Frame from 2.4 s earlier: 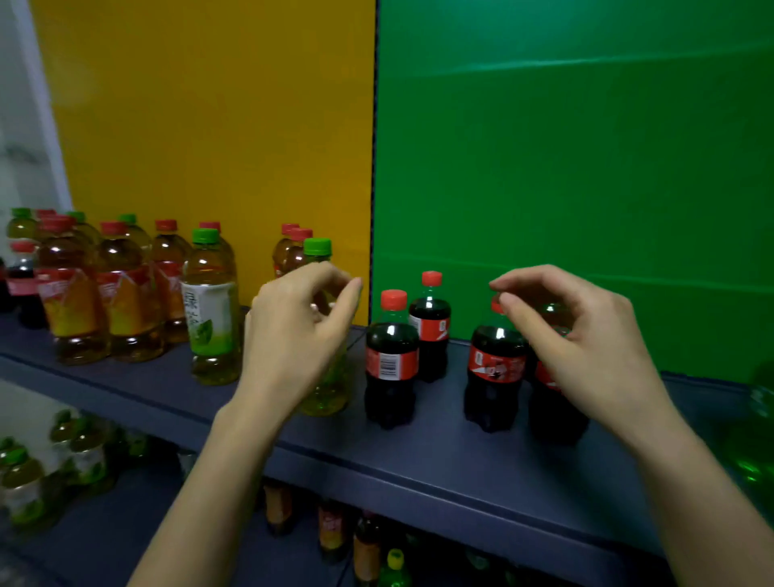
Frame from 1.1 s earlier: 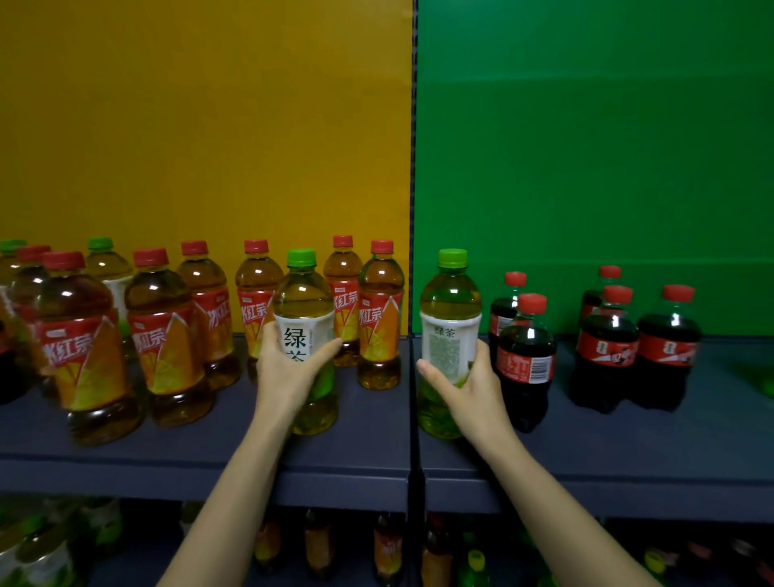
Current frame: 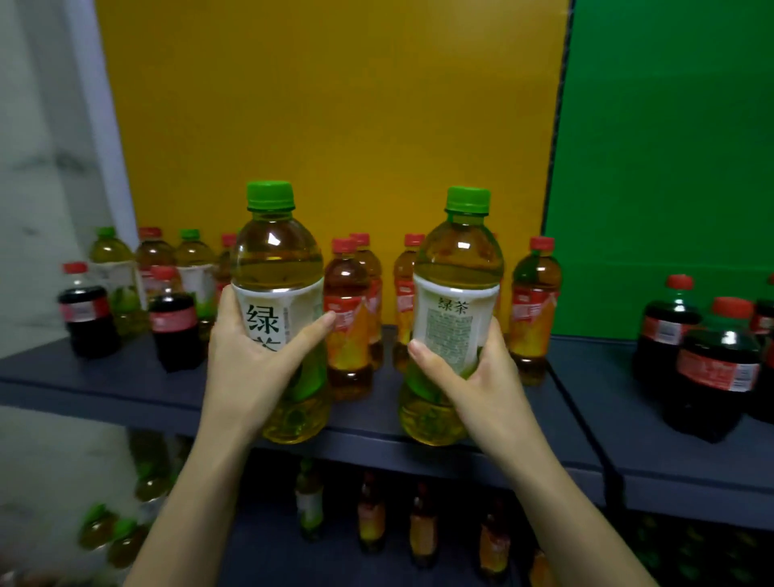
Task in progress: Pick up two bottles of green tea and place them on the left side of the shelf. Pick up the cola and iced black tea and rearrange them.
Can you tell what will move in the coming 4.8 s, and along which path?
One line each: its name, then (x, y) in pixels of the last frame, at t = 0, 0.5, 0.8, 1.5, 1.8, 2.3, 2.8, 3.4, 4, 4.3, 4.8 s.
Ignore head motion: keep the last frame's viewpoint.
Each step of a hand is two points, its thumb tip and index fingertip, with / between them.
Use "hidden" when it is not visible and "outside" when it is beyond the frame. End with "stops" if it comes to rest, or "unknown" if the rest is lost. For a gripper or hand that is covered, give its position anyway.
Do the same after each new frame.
green tea bottle: (281, 315) outside outside (7, 286) (43, 291) (61, 290) (41, 294) stops
green tea bottle: (450, 317) (147, 306) (99, 292) (102, 287) (110, 299) stops
small cola bottle: (87, 311) (87, 311) (87, 311) (87, 311) (87, 311) (87, 311) (87, 311) (102, 314) (21, 233) (41, 246) (82, 271)
iced black tea bottle: (155, 266) (155, 266) (155, 266) (155, 266) (155, 266) (155, 266) (155, 266) (156, 273) (116, 192) (130, 205) (165, 236)
left hand: (338, 322)/(286, 261) (27, 320)/outside outside (36, 286)/(21, 264) (62, 290)/(54, 268) (72, 286)/(64, 274) (41, 278)/(43, 256) (81, 274)/(85, 249) outside unknown
right hand: (415, 351)/(438, 301) (106, 334)/(162, 294) (59, 313)/(112, 282) (72, 295)/(115, 280) (84, 306)/(124, 289) (79, 309)/(128, 286) (73, 204)/(84, 196) (134, 239)/(159, 232) (94, 144)/(123, 133) unknown

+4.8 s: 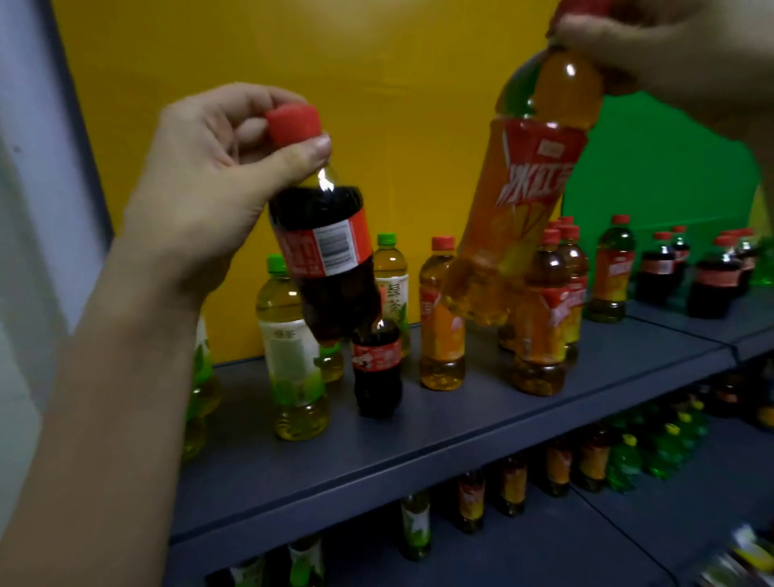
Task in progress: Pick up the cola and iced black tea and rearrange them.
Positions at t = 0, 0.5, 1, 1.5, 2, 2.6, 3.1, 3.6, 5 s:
small cola bottle: (384, 302) (505, 318) (497, 354) (493, 354) (440, 366) (399, 366) (671, 331) outside (762, 273)
small cola bottle: (377, 361) (377, 361) (377, 361) (377, 361) (377, 361) (457, 317) outside outside outside
iced black tea bottle: (496, 238) (683, 268) (622, 299) (602, 292) (602, 292) (602, 292) (602, 292) (602, 292) hidden

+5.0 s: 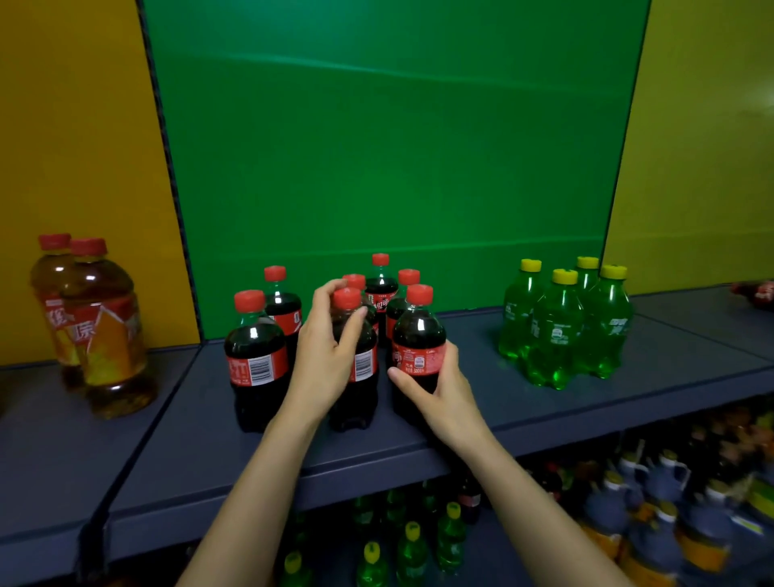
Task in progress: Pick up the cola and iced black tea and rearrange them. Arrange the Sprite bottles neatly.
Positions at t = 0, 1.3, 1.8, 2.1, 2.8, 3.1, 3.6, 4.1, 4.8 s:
green Sprite bottle: (522, 311) (514, 297) (466, 299) (458, 298) (467, 294) stops
green Sprite bottle: (585, 284) (576, 289) (508, 279) (500, 285) (534, 276) (534, 276) (534, 276) (534, 276) hidden
green Sprite bottle: (555, 329) (555, 329) (555, 329) (555, 329) (555, 329) (557, 325) (495, 322) (493, 333) (493, 333)
green Sprite bottle: (603, 322) (603, 322) (603, 322) (603, 322) (603, 322) (607, 319) (545, 313) (541, 293) (541, 293)
left hand: (364, 307)/(354, 277) (527, 337)/(517, 313) (479, 317)/(453, 301) (473, 315)/(443, 301) (502, 302)/(476, 282) (610, 353)/(545, 309) (515, 347)/(494, 315) (525, 346)/(492, 305) (297, 233)/(291, 233)
right hand: (389, 369)/(423, 331) (585, 332)/(565, 307) (515, 319)/(498, 296) (499, 321)/(494, 307) (557, 292)/(548, 281) (633, 340)/(604, 305) (556, 336)/(535, 306) (577, 310)/(557, 286) (436, 220)/(430, 224)

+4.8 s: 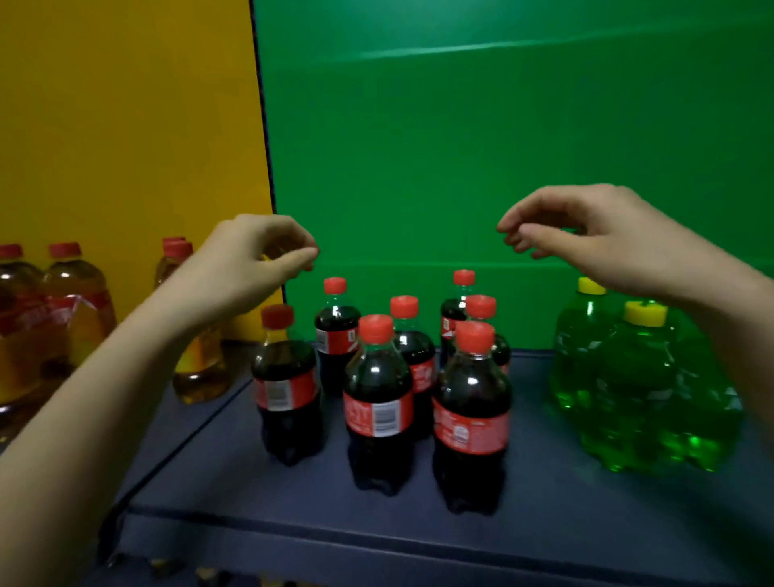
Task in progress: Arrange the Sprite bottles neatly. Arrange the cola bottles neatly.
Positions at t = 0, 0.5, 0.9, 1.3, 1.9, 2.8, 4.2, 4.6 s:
small cola bottle: (379, 405) (379, 405) (379, 405) (379, 405) (379, 405) (379, 405) (365, 363) (366, 363)
small cola bottle: (287, 384) (287, 384) (287, 384) (287, 384) (287, 384) (290, 381) (312, 356) (311, 356)
small cola bottle: (337, 335) (334, 332) (323, 327) (326, 327) (331, 315) stops
small cola bottle: (412, 361) (412, 361) (412, 361) (412, 361) (412, 361) (430, 331) (420, 314) (420, 314)
small cola bottle: (490, 345) (490, 345) (490, 345) (490, 345) (490, 345) (490, 345) (490, 345) (465, 357)
small cola bottle: (458, 315) (464, 324) (449, 321) (388, 332) (393, 309) stops
left hand: (322, 245)/(324, 244) (351, 293)/(345, 283) (332, 293)/(334, 279) (330, 292)/(338, 277) (284, 244)/(303, 264) (279, 336)/(298, 310) (307, 310)/(317, 292) (306, 316)/(308, 291)
right hand: (514, 232)/(496, 238) (450, 276)/(454, 258) (425, 291)/(437, 284) (378, 297)/(381, 288) (387, 267)/(385, 282) (426, 295)/(425, 284) (355, 310)/(354, 295) (449, 311)/(457, 308)

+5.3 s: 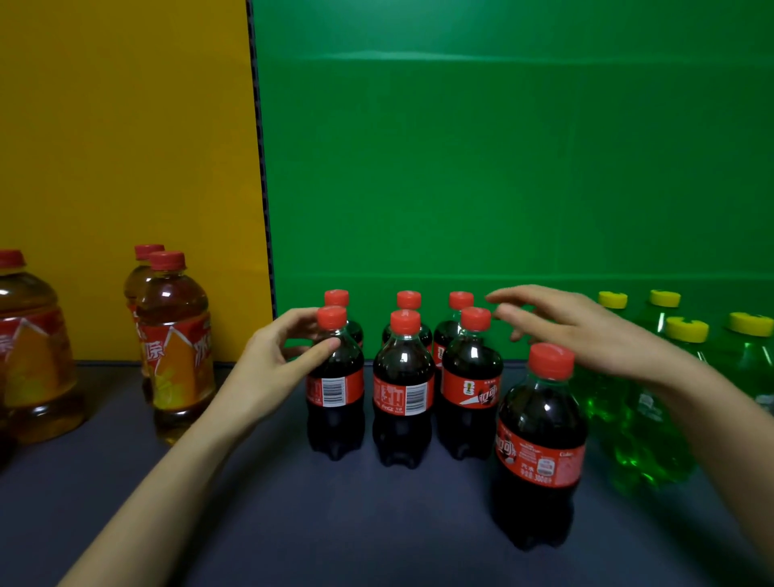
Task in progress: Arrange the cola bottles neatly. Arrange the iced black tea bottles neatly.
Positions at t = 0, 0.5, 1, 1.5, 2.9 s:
small cola bottle: (539, 445) (510, 436) (484, 418) (484, 418) hidden
iced black tea bottle: hidden hidden outside outside (0, 390)
left hand: (337, 342)/(340, 313) (311, 400)/(308, 363) (168, 466)/(171, 459) outside outside
right hand: (490, 308)/(473, 300) (526, 507)/(512, 385) (476, 458)/(497, 444) (139, 540)/(107, 542) outside

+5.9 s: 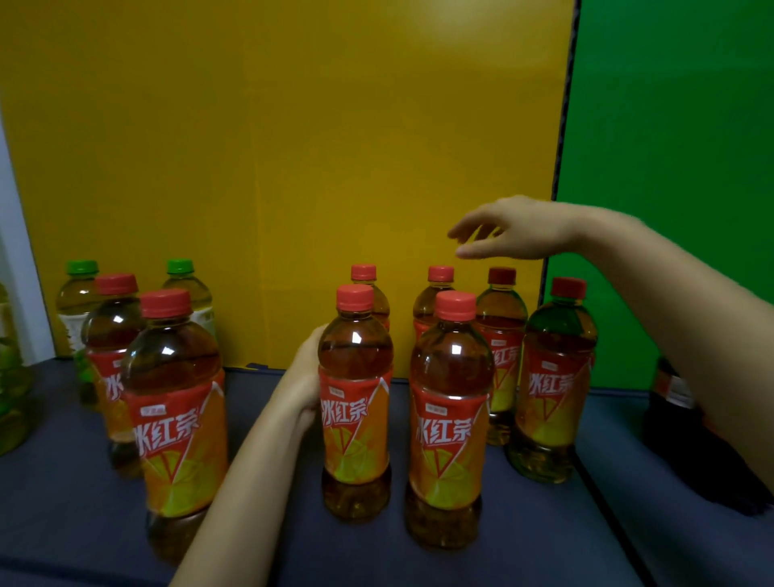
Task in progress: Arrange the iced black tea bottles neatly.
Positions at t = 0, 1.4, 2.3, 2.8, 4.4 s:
iced black tea bottle: (449, 418) (449, 418) (555, 396) stops
iced black tea bottle: (175, 424) (175, 424) (281, 383) stops
iced black tea bottle: (366, 297) (353, 289) (353, 289) (353, 289) (275, 200)
left hand: (342, 351)/(352, 359) (205, 453)/(108, 382) (310, 419)/(287, 364) (254, 350)/(283, 361) unknown
right hand: (453, 253)/(445, 236) (510, 340)/(480, 308) (522, 421)/(543, 341) (630, 319)/(611, 314) (260, 109)/(287, 121)

